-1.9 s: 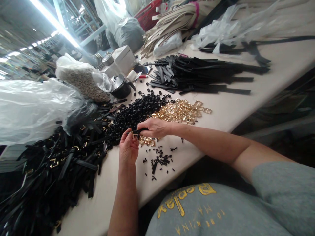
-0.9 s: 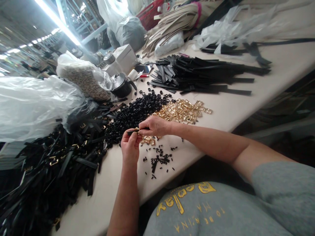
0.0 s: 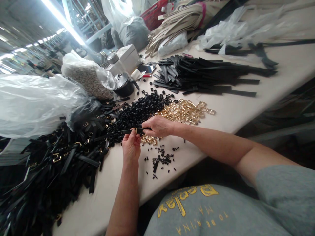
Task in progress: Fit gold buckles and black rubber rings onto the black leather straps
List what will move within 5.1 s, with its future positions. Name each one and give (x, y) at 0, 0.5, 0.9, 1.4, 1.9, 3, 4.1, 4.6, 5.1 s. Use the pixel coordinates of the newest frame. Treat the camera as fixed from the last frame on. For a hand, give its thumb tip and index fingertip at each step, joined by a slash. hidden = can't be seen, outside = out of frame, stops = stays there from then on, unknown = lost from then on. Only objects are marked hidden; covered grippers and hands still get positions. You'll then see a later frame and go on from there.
black leather strap: (132, 132) (133, 131) (137, 129) (142, 131) (147, 135) (128, 116) stops
gold buckle: (134, 131) (139, 129) (140, 127) (142, 129) hidden hidden hidden hidden hidden
left hand: (135, 130)/(132, 131) (139, 131)/(136, 129) (137, 132)/(135, 131) (142, 134)/(140, 132) (148, 135)/(147, 135) (137, 131)/(135, 128) (117, 146)/(117, 147) (136, 138)/(136, 138) (139, 136)/(139, 139)
right hand: (144, 130)/(147, 132) (142, 132)/(143, 132) (142, 128)/(144, 128) (145, 133)/(147, 134) (141, 126)/(144, 125) (138, 129)/(141, 130) (141, 124)/(144, 126) stops

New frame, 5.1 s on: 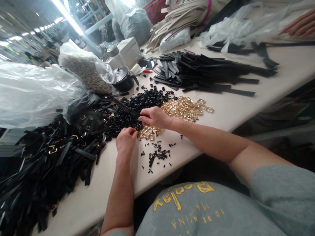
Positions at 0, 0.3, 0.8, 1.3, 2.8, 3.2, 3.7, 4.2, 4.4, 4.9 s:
black leather strap: (127, 108) (128, 113) (126, 116) (125, 118) (125, 118) (126, 117) (125, 115) (121, 124) stops
black rubber ring: hidden (133, 132) (132, 125) (135, 126) (137, 126) (139, 126) (136, 124) (132, 126) (134, 125) (135, 126)
left hand: (136, 132)/(136, 134) (133, 133)/(134, 135) (130, 126)/(128, 128) (133, 127)/(130, 124) (136, 127)/(133, 125) (139, 129)/(137, 125) (133, 125)/(131, 126) (126, 125)/(127, 125) (128, 124)/(128, 123) (131, 124)/(130, 125)
right hand: (138, 119)/(143, 122) (138, 122)/(142, 125) (136, 126)/(139, 129) (140, 127)/(144, 130) (140, 126)/(143, 129) (142, 130)/(140, 130) (138, 125)/(139, 127) (140, 127)/(142, 130) stops

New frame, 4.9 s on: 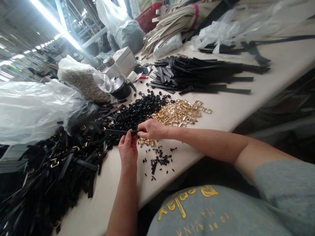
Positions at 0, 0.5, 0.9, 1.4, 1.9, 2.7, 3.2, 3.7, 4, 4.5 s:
black leather strap: (121, 132) (122, 131) (124, 132) (122, 141) (122, 137) (120, 134) hidden hidden hidden hidden
black rubber ring: (134, 132) (135, 132) (136, 135) (135, 139) (138, 135) hidden hidden hidden hidden hidden
left hand: (130, 132)/(130, 132) (131, 132)/(131, 131) (132, 132)/(134, 132) (133, 139)/(135, 135) (137, 133)/(136, 132) (121, 132)/(126, 131) unknown
right hand: (139, 133)/(142, 135) (138, 134)/(140, 135) (139, 135)/(142, 138) (138, 138)/(142, 141) (143, 135)/(145, 138) (137, 129)/(141, 131) (140, 128)/(142, 129) (139, 122)/(140, 122) (139, 120)/(140, 119) (202, 89)/(204, 87)

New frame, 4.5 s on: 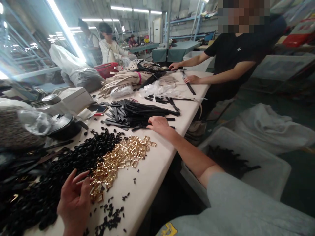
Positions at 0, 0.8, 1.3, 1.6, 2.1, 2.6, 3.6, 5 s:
black leather strap: (146, 127) (127, 135) (89, 164) (86, 170) (80, 158) (103, 166) (102, 172) (105, 165)
left hand: (91, 180)/(74, 170) (85, 178)/(77, 169) (58, 184)/(59, 176) (59, 186)/(56, 178) (63, 185)/(59, 181) (65, 187)/(73, 180) (78, 183)/(77, 175) (89, 182)/(83, 183)
right hand: (147, 127)/(149, 125) (133, 132)/(133, 132) (100, 149)/(104, 151) (102, 152)/(103, 153) (90, 169)/(98, 167) (94, 167)/(99, 172) (101, 179)/(95, 178) (96, 172)/(98, 170)

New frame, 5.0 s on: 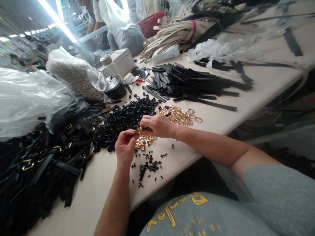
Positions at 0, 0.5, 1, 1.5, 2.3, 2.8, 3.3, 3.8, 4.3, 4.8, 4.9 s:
black rubber ring: hidden hidden hidden hidden hidden hidden (138, 154) (135, 150) (135, 134) (138, 134) (138, 134)
left hand: (138, 135)/(134, 134) (138, 137)/(134, 137) (134, 134)/(130, 133) (136, 135)/(134, 129) (128, 139)/(135, 142) (135, 134)/(135, 137) (130, 141)/(129, 143) (135, 151)/(135, 151) (133, 134)/(132, 135) (137, 135)/(134, 133) (138, 136)/(135, 133)
right hand: (143, 129)/(144, 129) (144, 127)/(145, 126) (141, 134)/(139, 129) (141, 132)/(144, 133) (144, 126)/(145, 128) (138, 136)/(138, 130) (140, 132)/(145, 130) (140, 133)/(145, 130) (140, 131)/(145, 129) (139, 135)/(144, 133) (139, 134)/(141, 132)

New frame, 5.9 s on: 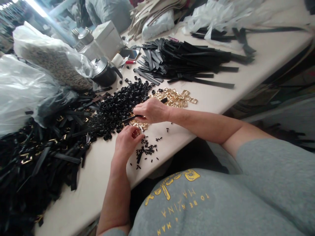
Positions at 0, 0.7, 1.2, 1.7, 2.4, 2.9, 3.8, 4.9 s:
black leather strap: (144, 113) (144, 112) (140, 118) (138, 120) (139, 120) (139, 121) (140, 121) (134, 123)
gold buckle: (140, 132) (128, 126) (121, 124) (130, 124) (131, 122) (131, 126) (135, 126) (126, 124)
left hand: (143, 135)/(140, 133) (129, 127)/(127, 125) (119, 124)/(118, 122) (128, 124)/(126, 120) (132, 124)/(127, 122) (131, 126)/(128, 122) (136, 127)/(132, 125) (131, 122)/(128, 123)
right hand: (135, 118)/(140, 115) (137, 116)/(139, 116) (137, 123)/(135, 125) (135, 125)/(134, 127) (137, 125)/(135, 127) (133, 127)/(140, 130) (138, 127)/(143, 130) (139, 124)/(140, 127)

